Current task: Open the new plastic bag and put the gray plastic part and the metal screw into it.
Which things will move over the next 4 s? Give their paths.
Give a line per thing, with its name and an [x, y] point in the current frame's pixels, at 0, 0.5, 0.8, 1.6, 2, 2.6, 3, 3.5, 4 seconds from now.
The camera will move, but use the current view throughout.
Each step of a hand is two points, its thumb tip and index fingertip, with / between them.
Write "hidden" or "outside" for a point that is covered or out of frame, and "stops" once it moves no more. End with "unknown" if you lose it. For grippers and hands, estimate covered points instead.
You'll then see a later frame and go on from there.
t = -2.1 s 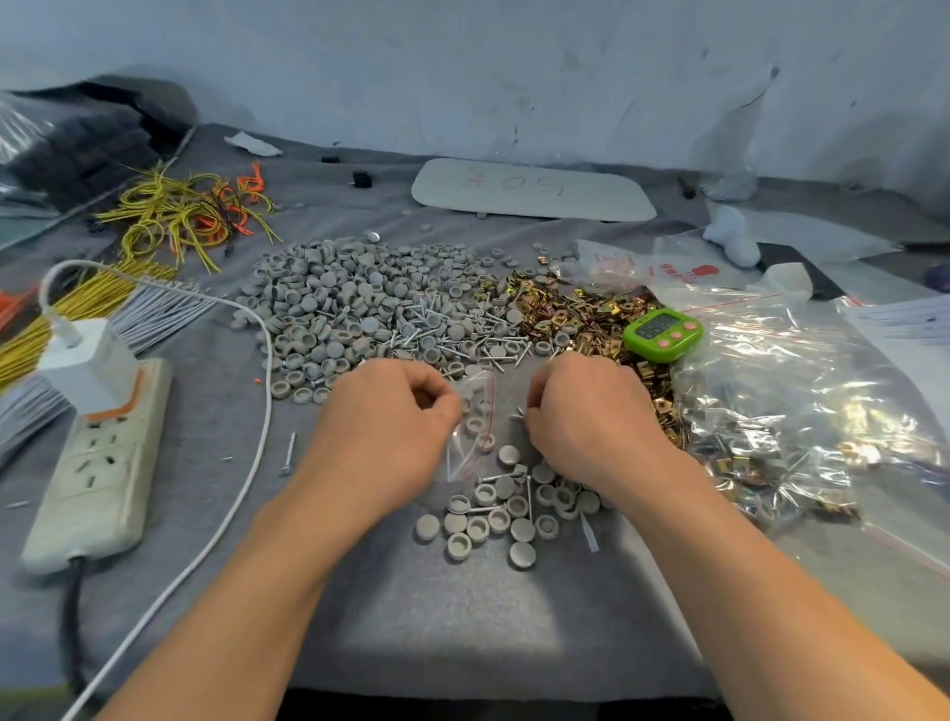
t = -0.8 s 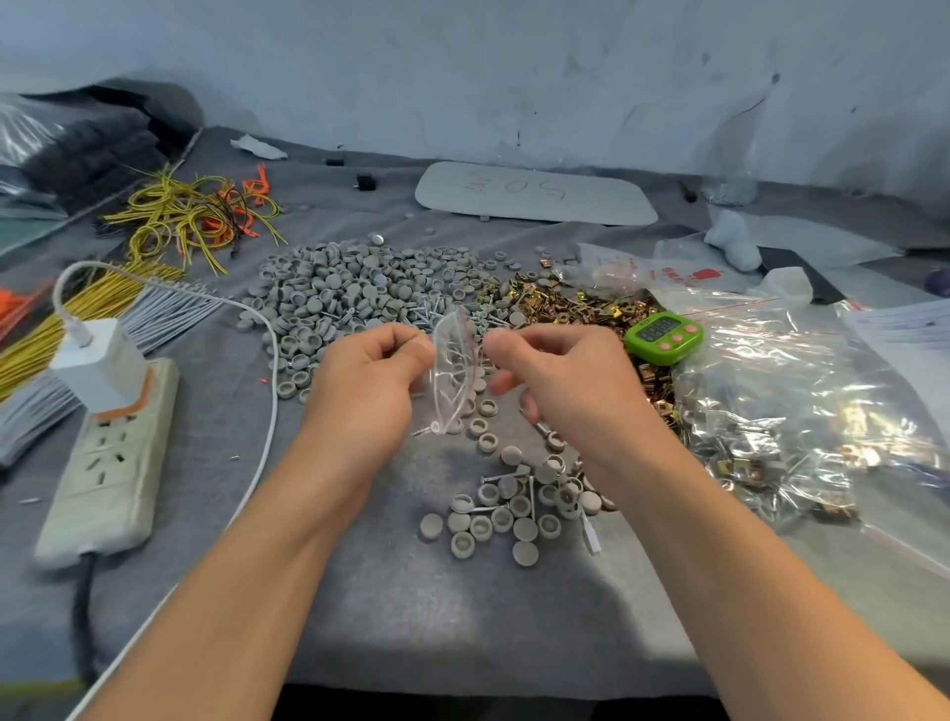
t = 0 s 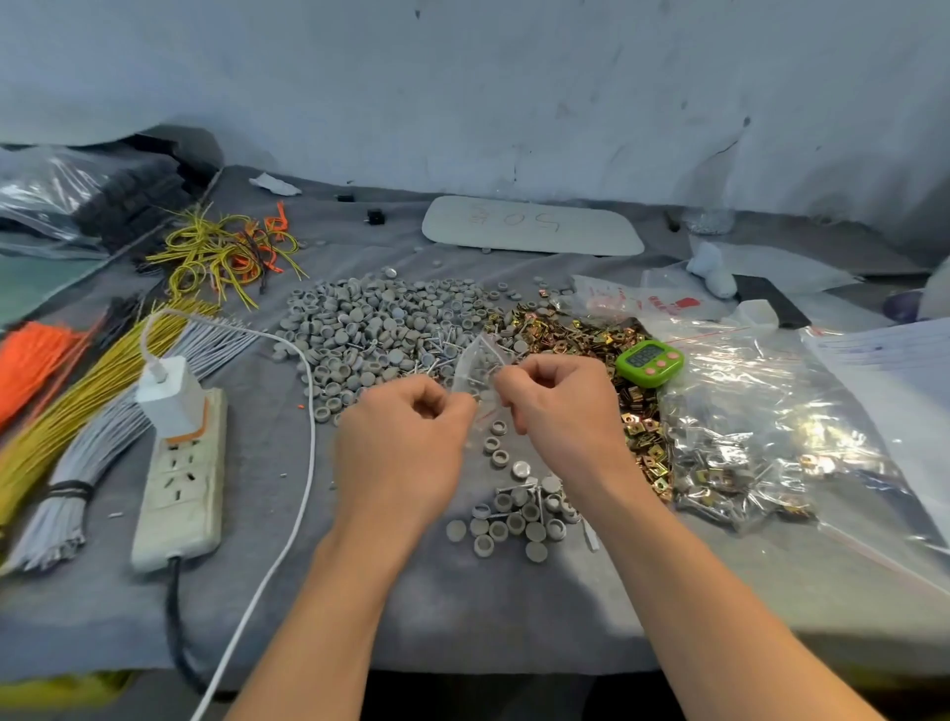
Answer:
small clear zip bag with red seal: [478, 379] [456, 373] [503, 406] [517, 380] [490, 376] [499, 389] [511, 403] [512, 402] [498, 391]
silver metal screw: hidden [540, 421] [541, 411] [547, 377] hidden hidden hidden hidden hidden
left hand: [459, 396]/[453, 421] [422, 374]/[427, 409] [469, 407]/[472, 446] [475, 373]/[481, 413] [453, 369]/[459, 411] [463, 384]/[469, 425] [477, 397]/[479, 439] [486, 400]/[486, 440] [461, 385]/[465, 428]
right hand: [503, 387]/[506, 416] [547, 418]/[562, 426] [555, 432]/[550, 438] [559, 359]/[548, 361] [537, 497]/[545, 478] [559, 490]/[543, 494] [559, 487]/[551, 494] [515, 392]/[524, 385] [526, 455]/[508, 461]

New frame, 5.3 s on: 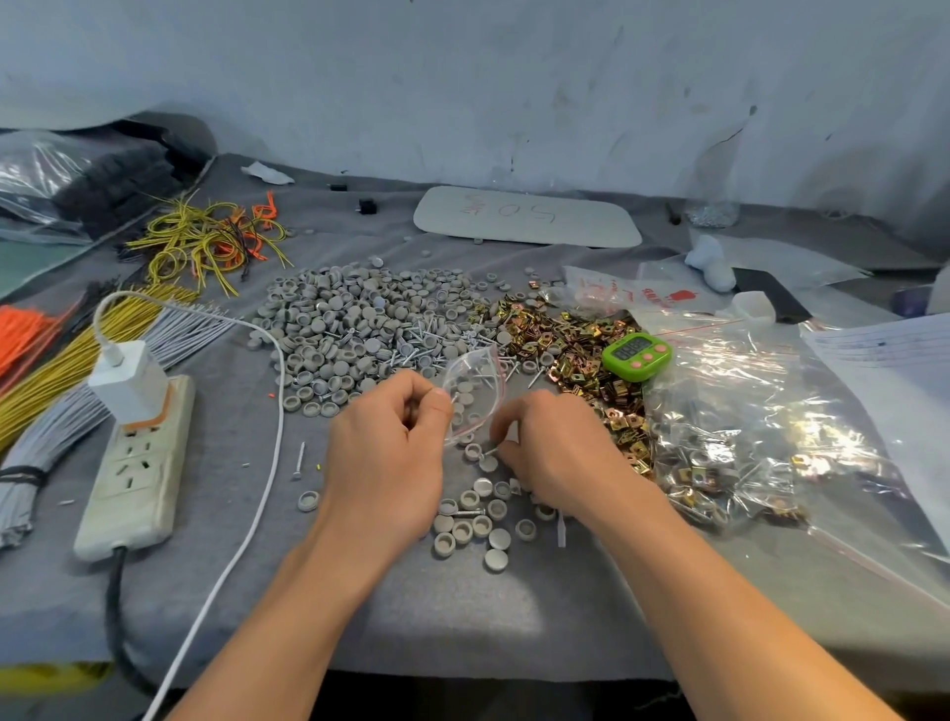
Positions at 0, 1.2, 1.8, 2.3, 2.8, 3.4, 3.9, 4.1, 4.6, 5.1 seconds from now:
small clear zip bag with red seal: [472, 394] [468, 383] [467, 385] [472, 382] [478, 397] [513, 406] [502, 429] [506, 429] [503, 431] [498, 434]
silver metal screw: [468, 513] hidden hidden [488, 353] hidden hidden hidden hidden hidden hidden
left hand: [437, 389]/[436, 433] [428, 381]/[436, 420] [430, 382]/[434, 425] [438, 378]/[441, 423] [455, 388]/[448, 428] [487, 389]/[477, 363] [454, 370]/[457, 374] [462, 372]/[468, 374] [491, 379]/[497, 379] [500, 391]/[506, 380]
right hand: [503, 438]/[490, 440] [470, 503]/[454, 507] [459, 481]/[449, 478] [486, 358]/[491, 353] [497, 416]/[473, 341] [525, 354]/[526, 350] [532, 372]/[540, 380] [533, 369]/[536, 378] [506, 378]/[508, 385] [496, 386]/[494, 388]

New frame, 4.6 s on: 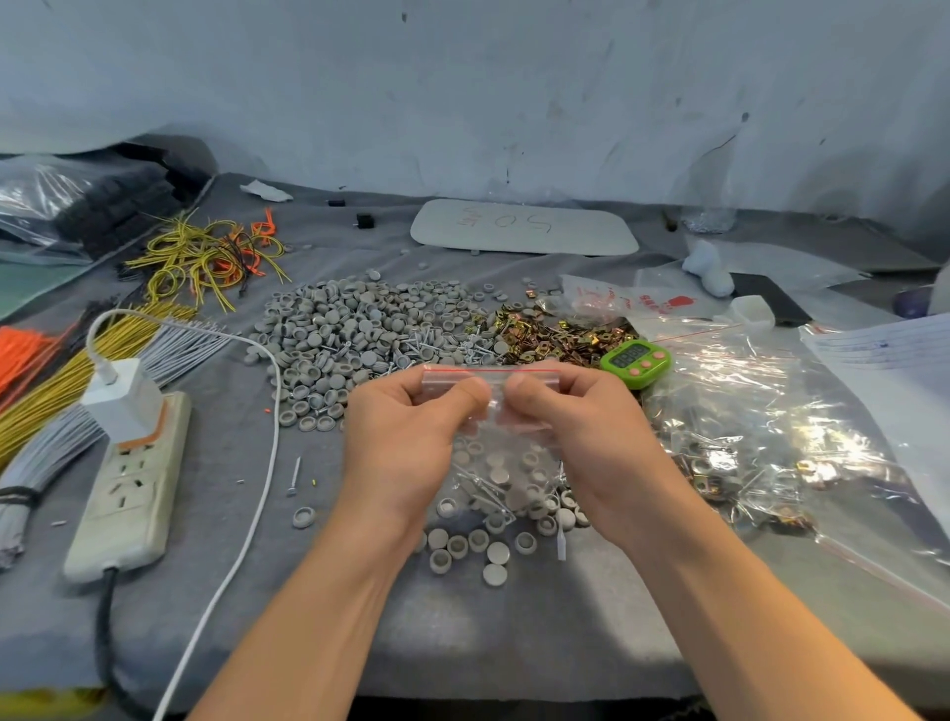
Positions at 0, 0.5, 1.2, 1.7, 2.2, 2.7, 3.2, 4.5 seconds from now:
small clear zip bag with red seal: [496, 440] [491, 443] [499, 436] [494, 438] [494, 441] [493, 406] [561, 367] [542, 364]
left hand: [484, 388]/[489, 388] [492, 399]/[497, 388] [454, 361]/[473, 375] [502, 382]/[496, 376] [490, 370]/[503, 375] [436, 332]/[485, 353] [490, 435]/[500, 410] [541, 442]/[520, 407]
right hand: [499, 386]/[500, 393] [489, 394]/[486, 396] [523, 385]/[529, 388] [503, 385]/[504, 390] [497, 389]/[500, 395] [471, 444]/[460, 424] [527, 422]/[509, 390] [563, 430]/[551, 405]

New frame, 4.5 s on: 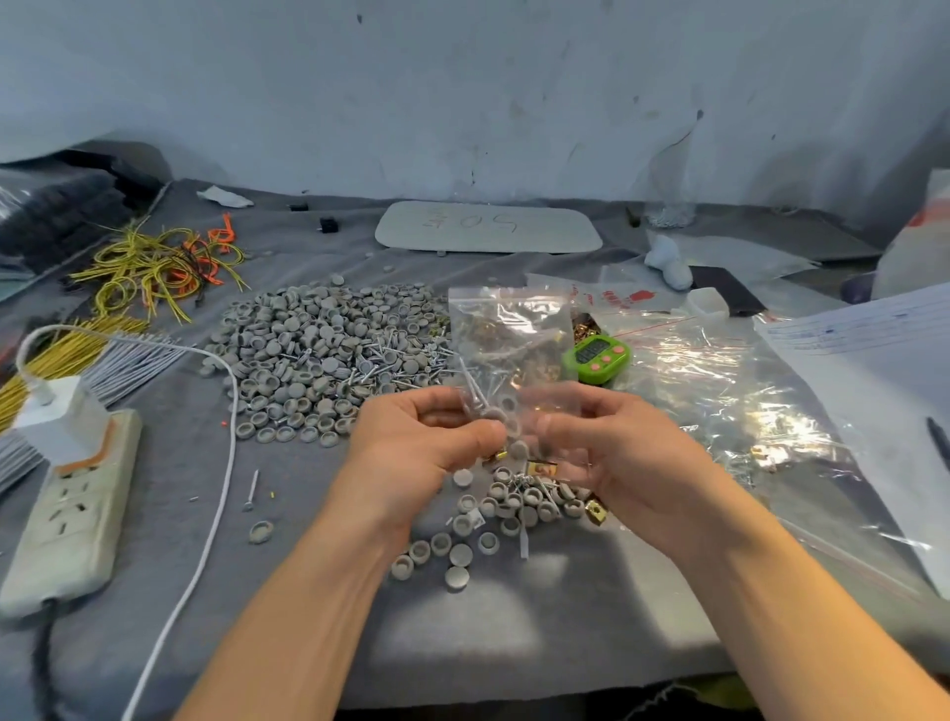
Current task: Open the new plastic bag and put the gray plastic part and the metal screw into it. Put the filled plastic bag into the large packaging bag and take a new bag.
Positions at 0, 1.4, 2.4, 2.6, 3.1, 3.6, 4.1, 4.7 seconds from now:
small clear zip bag with red seal: [509, 364] [689, 389] hidden hidden hidden hidden hidden hidden
small clear zip bag with red seal: hidden [821, 513] [683, 414] [586, 378] [422, 346] [358, 345] [408, 381] [408, 385]
left hand: [509, 443]/[489, 408] [728, 451]/[725, 384] [666, 396]/[658, 376] [567, 378]/[563, 362] [456, 361]/[451, 390] [357, 363]/[361, 348] [416, 405]/[412, 403] [368, 366]/[363, 372]
right hand: [532, 430]/[520, 405] [803, 517]/[810, 498] [723, 390]/[705, 401] [693, 375]/[630, 406] [451, 381]/[454, 391] [366, 377]/[343, 369] [412, 381]/[404, 410] [445, 370]/[447, 401]

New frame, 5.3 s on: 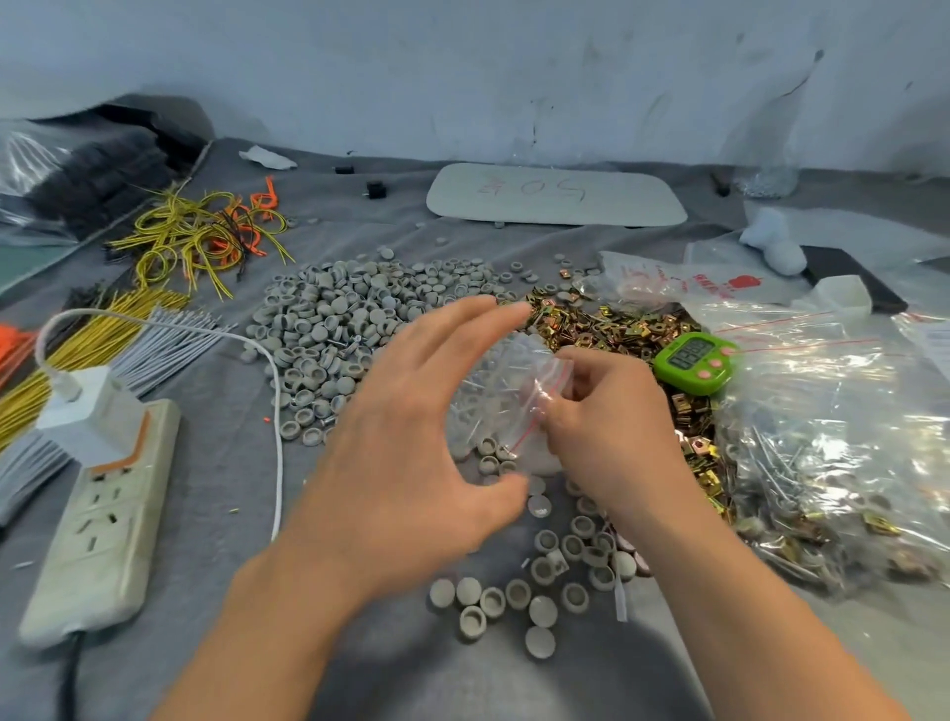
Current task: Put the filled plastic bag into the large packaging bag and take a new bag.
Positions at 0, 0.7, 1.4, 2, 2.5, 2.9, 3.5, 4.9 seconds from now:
small clear zip bag with red seal: [508, 395] [506, 396] [514, 420] [520, 425] [510, 451] [461, 401] [459, 426] [411, 382]
left hand: [523, 477]/[535, 309] [498, 424]/[501, 369] [506, 450]/[518, 348] [535, 475]/[547, 369] [519, 499]/[535, 382] [473, 464]/[465, 356] [457, 490]/[458, 365] [446, 416]/[421, 346]
right hand: [523, 383]/[531, 408] [509, 398]/[515, 400] [490, 408]/[499, 459] [486, 431]/[487, 450] [494, 466]/[464, 469] [582, 384]/[558, 364] [555, 364]/[540, 385] [550, 402]/[527, 402]

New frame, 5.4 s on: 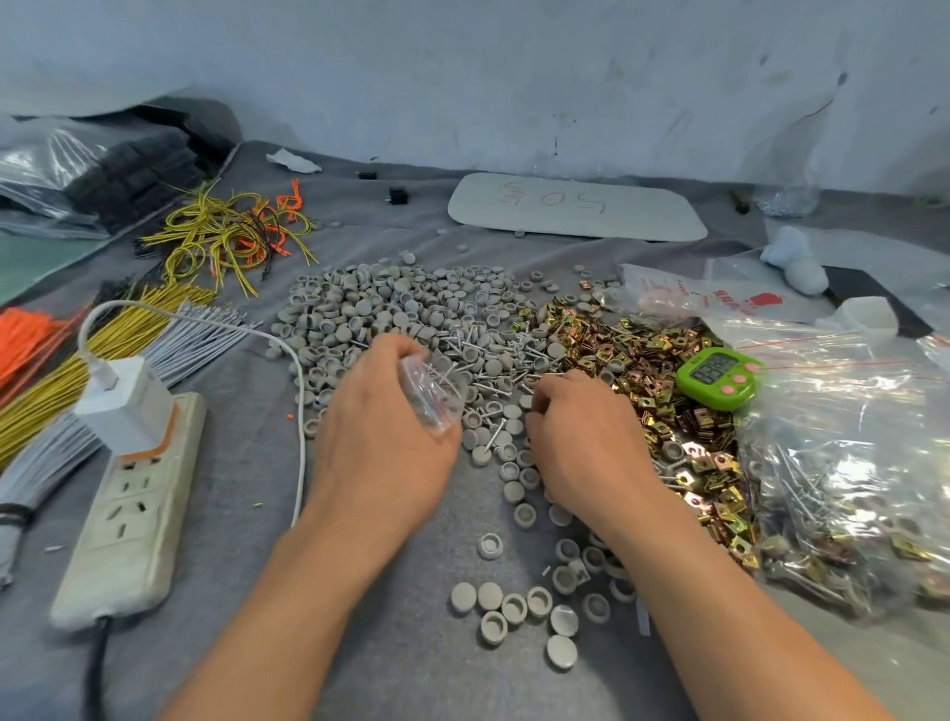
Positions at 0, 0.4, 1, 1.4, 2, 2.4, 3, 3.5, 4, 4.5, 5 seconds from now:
small clear zip bag with red seal: [432, 392] [436, 401] [439, 404] [447, 408] [448, 406] [455, 411] [450, 388] [403, 367] [405, 376] [435, 397] [432, 379]
silver metal screw: hidden hidden hidden hidden hidden hidden hidden hidden [469, 418] [500, 353] hidden
left hand: [452, 416]/[426, 361] [458, 428]/[434, 372] [457, 431]/[437, 377] [460, 430]/[444, 382] [457, 430]/[442, 382] [475, 445]/[458, 386] [488, 426]/[467, 368] [434, 388]/[402, 338] [432, 399]/[400, 346] [447, 417]/[431, 364] [471, 408]/[447, 365]
right hand: [539, 416]/[535, 407] [535, 399]/[528, 424] [525, 426]/[532, 413] [518, 420]/[523, 429] [593, 445]/[584, 427] [568, 374]/[557, 357] [526, 361]/[518, 350] [478, 436]/[448, 404] [508, 428]/[478, 427] [532, 350]/[507, 349] [536, 351]/[515, 344]

